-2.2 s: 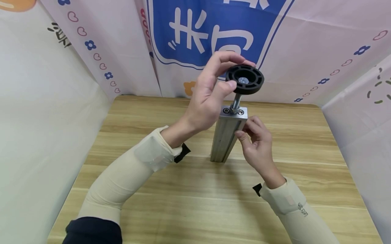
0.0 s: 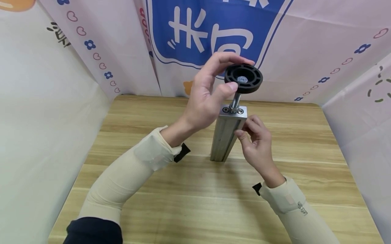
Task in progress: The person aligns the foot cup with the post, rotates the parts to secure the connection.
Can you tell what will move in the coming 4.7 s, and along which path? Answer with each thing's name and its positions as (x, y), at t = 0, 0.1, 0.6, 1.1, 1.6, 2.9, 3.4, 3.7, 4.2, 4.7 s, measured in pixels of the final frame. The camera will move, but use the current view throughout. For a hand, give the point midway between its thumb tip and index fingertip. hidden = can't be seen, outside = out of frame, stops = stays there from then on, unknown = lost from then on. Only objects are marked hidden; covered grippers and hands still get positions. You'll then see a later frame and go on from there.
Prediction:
left hand: (233, 72) (233, 70) (236, 71) (236, 72) (233, 71) (241, 71) (239, 74) (238, 75) (234, 72) (234, 66)

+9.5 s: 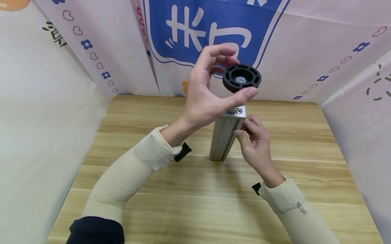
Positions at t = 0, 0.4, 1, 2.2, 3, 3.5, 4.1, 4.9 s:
left hand: (237, 72) (235, 74) (233, 75) (235, 72) (233, 74) (229, 73) (225, 69) (223, 67)

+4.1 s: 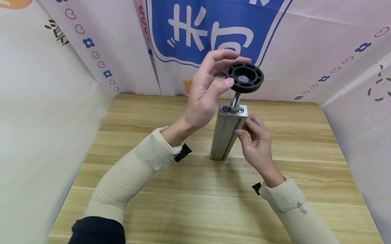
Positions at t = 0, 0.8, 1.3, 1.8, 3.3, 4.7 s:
left hand: (228, 68) (226, 66) (236, 71) (236, 74) (232, 69) (231, 71)

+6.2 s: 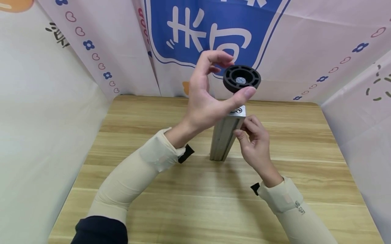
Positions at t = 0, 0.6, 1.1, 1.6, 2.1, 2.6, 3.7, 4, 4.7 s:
left hand: (235, 76) (229, 74) (226, 72) (225, 68) (234, 75) (233, 75) (230, 71) (229, 70) (236, 73)

